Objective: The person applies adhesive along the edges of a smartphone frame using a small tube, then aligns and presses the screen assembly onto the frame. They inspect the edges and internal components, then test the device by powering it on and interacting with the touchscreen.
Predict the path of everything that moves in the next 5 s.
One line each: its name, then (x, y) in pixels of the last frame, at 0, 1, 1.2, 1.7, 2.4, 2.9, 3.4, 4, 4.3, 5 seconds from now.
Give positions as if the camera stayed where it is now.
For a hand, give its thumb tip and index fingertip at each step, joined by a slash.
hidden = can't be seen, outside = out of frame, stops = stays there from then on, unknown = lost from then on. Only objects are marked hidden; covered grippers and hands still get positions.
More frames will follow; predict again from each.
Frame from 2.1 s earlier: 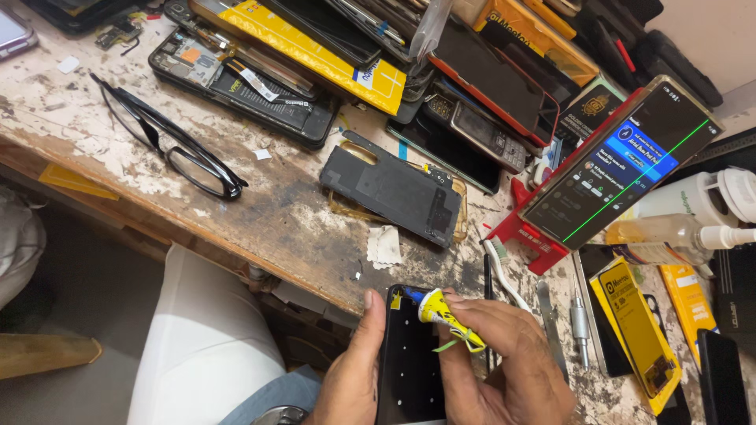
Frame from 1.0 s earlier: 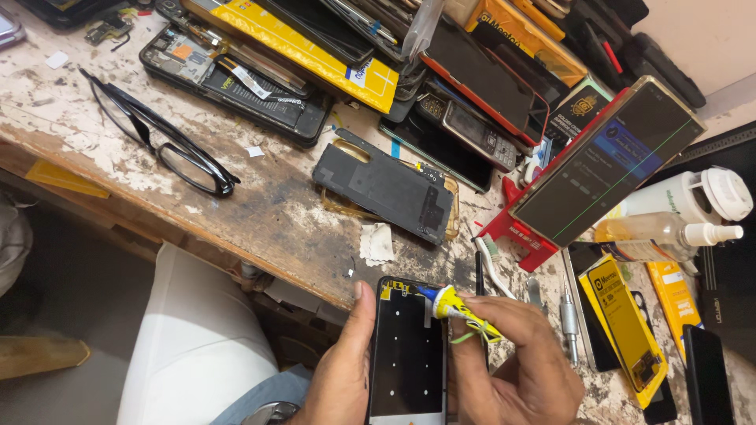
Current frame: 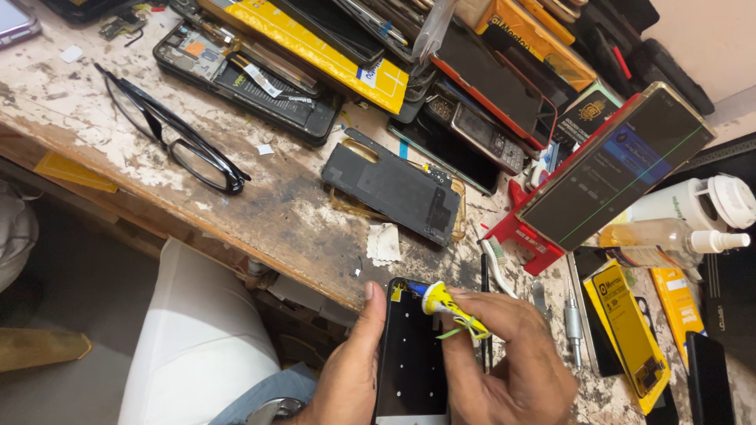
black and silver smartphone frame: (413, 371) (405, 373) (401, 374) (399, 374) (399, 370) (399, 371) (401, 366) (395, 366) stops
yellow glue tube with blue nozzle: (450, 308) (432, 318) (430, 321) (423, 332) (419, 347) (418, 359) (415, 372) (424, 355) (416, 365) (412, 376)
left hand: (368, 287)/(429, 291) (364, 286)/(437, 303) (363, 281)/(438, 303) (361, 280)/(443, 296) (361, 277)/(439, 294) (361, 277)/(439, 293) (360, 270)/(437, 288) (359, 256)/(443, 300) (360, 254)/(441, 298) (360, 253)/(440, 304)
right hand: (445, 314)/(464, 296) (429, 320)/(448, 304) (428, 323)/(445, 306) (421, 332)/(440, 320) (415, 351)/(436, 337) (412, 366)/(432, 351) (411, 377)/(427, 362) (427, 354)/(439, 342) (416, 365)/(430, 351) (413, 377)/(428, 361)

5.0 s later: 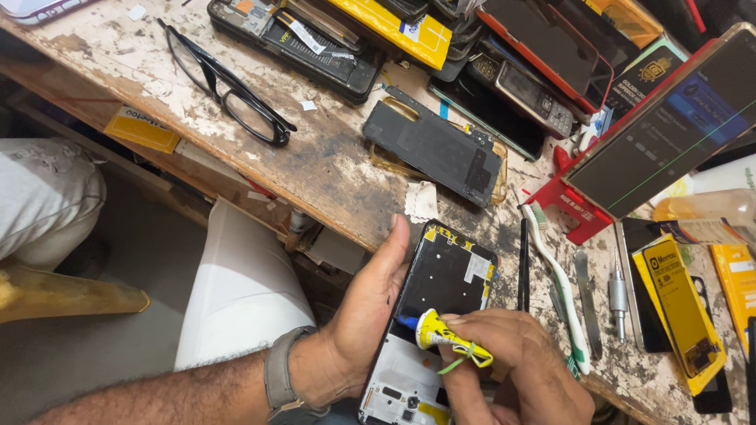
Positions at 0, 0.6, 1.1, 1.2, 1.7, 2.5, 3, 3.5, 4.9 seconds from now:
black and silver smartphone frame: (428, 323) (429, 323) (431, 323) (431, 323) (432, 325) (433, 324) (435, 323) (437, 318) (412, 243)
yellow glue tube with blue nozzle: (444, 336) (441, 346) (438, 356) (438, 358) (435, 370) (434, 377) (434, 387) (426, 414) (521, 347)
left hand: (396, 217)/(475, 271) (395, 217)/(469, 252) (396, 214)/(473, 259) (398, 214)/(474, 257) (399, 213)/(484, 269) (396, 211)/(480, 268) (398, 211)/(483, 272) (399, 208)/(487, 271) (342, 146)/(454, 171)
right hand: (445, 338)/(461, 322) (445, 354)/(456, 331) (438, 353)/(455, 338) (437, 360)/(451, 342) (436, 377)/(449, 358) (437, 392)/(448, 363) (442, 414)/(451, 377) (443, 424)/(438, 397) (520, 357)/(543, 341)

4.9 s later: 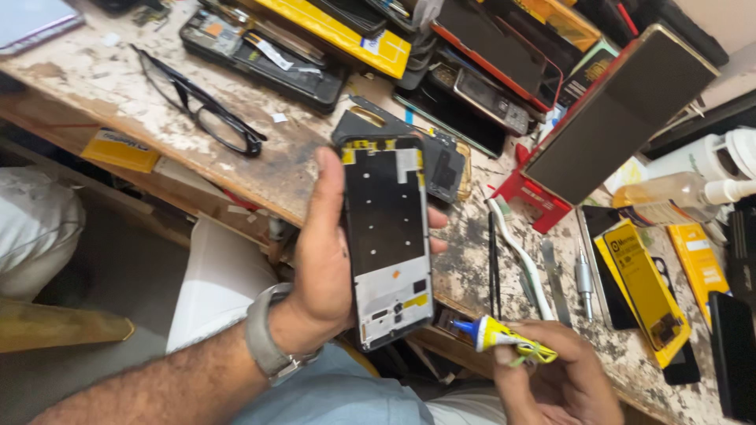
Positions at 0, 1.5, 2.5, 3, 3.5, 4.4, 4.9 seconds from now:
black and silver smartphone frame: (387, 242) (374, 242) (394, 328) (400, 332) stops
yellow glue tube with blue nozzle: (502, 338) (454, 323) (490, 281) (481, 284) (484, 283) (488, 282) (491, 283)
left hand: (314, 154)/(423, 171) (302, 178)/(386, 148) (355, 242)/(434, 281) (362, 252)/(438, 289) (363, 256)/(437, 290) (366, 255)/(439, 285) (366, 256)/(439, 284)
right hand: (502, 348)/(522, 329) (459, 334)/(470, 312) (487, 295)/(508, 278) (476, 298)/(496, 281) (481, 298)/(498, 279) (486, 297)/(501, 278) (488, 296)/(505, 280)

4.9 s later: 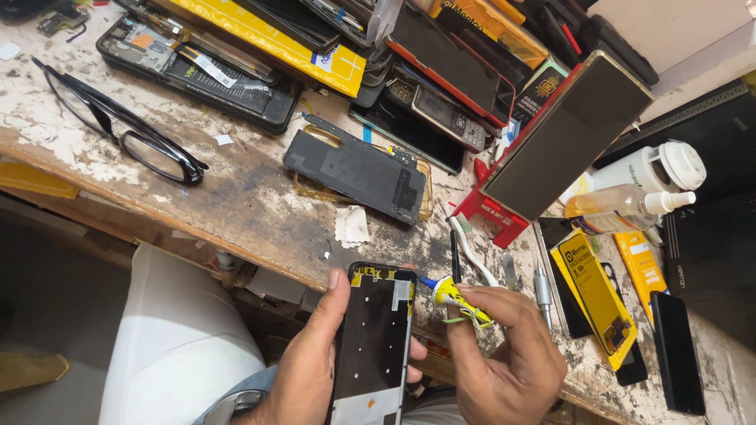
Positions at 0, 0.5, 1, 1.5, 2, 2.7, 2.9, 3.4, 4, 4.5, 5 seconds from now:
black and silver smartphone frame: (372, 357) (372, 354) (365, 338) (369, 335) (370, 335) (369, 332) (367, 333) (367, 332) (368, 329) stops
yellow glue tube with blue nozzle: (456, 299) (457, 310) (456, 294) (434, 277) (431, 276) (429, 282) (428, 283) (424, 291) (419, 296) (423, 303) (425, 312)
left hand: (329, 278)/(405, 300) (327, 280)/(403, 294) (314, 286)/(379, 276) (319, 281)/(376, 271) (318, 287)/(379, 268) (318, 287)/(387, 278) (317, 286)/(385, 279) (311, 281)/(385, 285) (307, 260)/(393, 267) stops
right hand: (453, 311)/(470, 295) (457, 321)/(472, 303) (451, 307)/(472, 288) (431, 288)/(453, 267) (427, 286)/(448, 266) (427, 294)/(443, 274) (427, 296)/(441, 276) (426, 303)/(439, 285) (417, 304)/(435, 291) (418, 314)/(438, 297) (422, 323)/(441, 306)

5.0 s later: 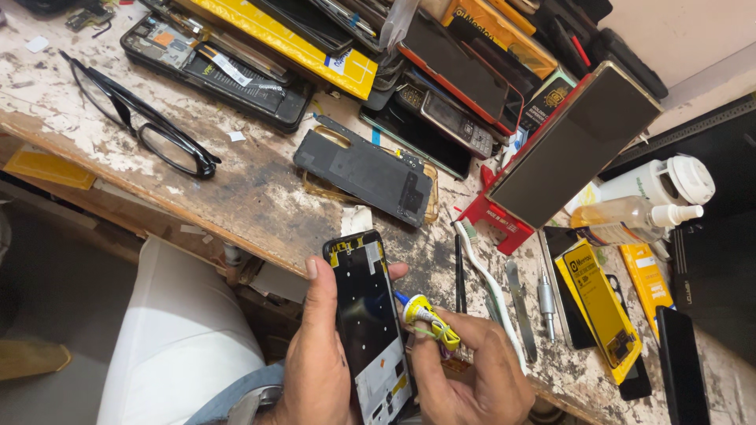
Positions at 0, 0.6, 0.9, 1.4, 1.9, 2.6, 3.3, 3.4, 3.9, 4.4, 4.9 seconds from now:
black and silver smartphone frame: (369, 327) (362, 313) (360, 291) stops
yellow glue tube with blue nozzle: (426, 316) (438, 310) (437, 292) (420, 282) (418, 284) (419, 297) (422, 305) (423, 306) (427, 316) (429, 324) (434, 334)
left hand: (312, 258)/(401, 266) (300, 260)/(368, 247) (300, 228)/(358, 209) (290, 234)/(347, 203) stops
right hand: (424, 327)/(443, 311) (432, 321)/(454, 306) (431, 303)/(451, 290) (415, 292)/(436, 273) (414, 293)/(433, 276) (413, 304)/(433, 293) (418, 315)/(436, 299) (417, 317)/(436, 301) (422, 326)/(442, 311) (425, 337)/(443, 320) (430, 341)/(450, 331)

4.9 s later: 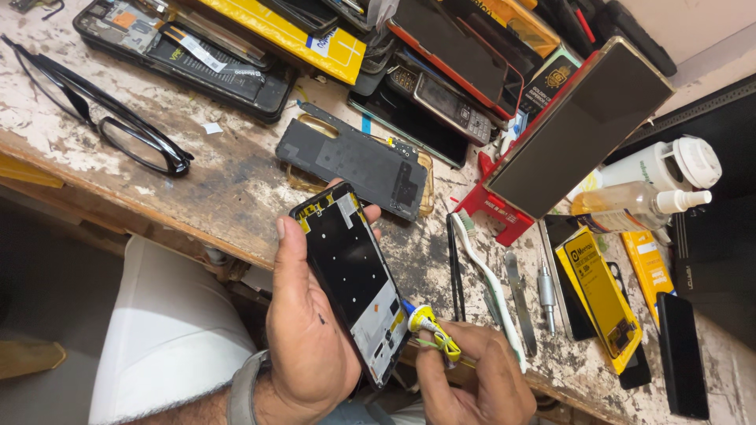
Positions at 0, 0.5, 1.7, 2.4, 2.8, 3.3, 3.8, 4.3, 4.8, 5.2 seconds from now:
black and silver smartphone frame: (350, 283) (349, 282) (345, 280) (344, 280) (344, 280) (345, 281) (349, 269) stops
yellow glue tube with blue nozzle: (431, 327) (437, 340) (433, 335) (441, 346) (441, 350) (443, 351) (467, 308) (425, 285) (415, 283) (419, 278)
left hand: (279, 228)/(343, 195) (273, 226)/(339, 197) (270, 225)/(337, 197) (266, 223)/(337, 195) (266, 225)/(337, 194) (264, 226)/(334, 196) (347, 162)/(391, 178) (363, 163)/(406, 169) stops
right hand: (428, 335)/(448, 325) (434, 348)/(455, 332) (430, 345)/(450, 331) (442, 356)/(457, 338) (439, 360)/(457, 340) (444, 363)/(457, 343) (462, 320)/(480, 306) (427, 294)/(434, 275) (421, 293)/(425, 276) (423, 288)/(427, 269)

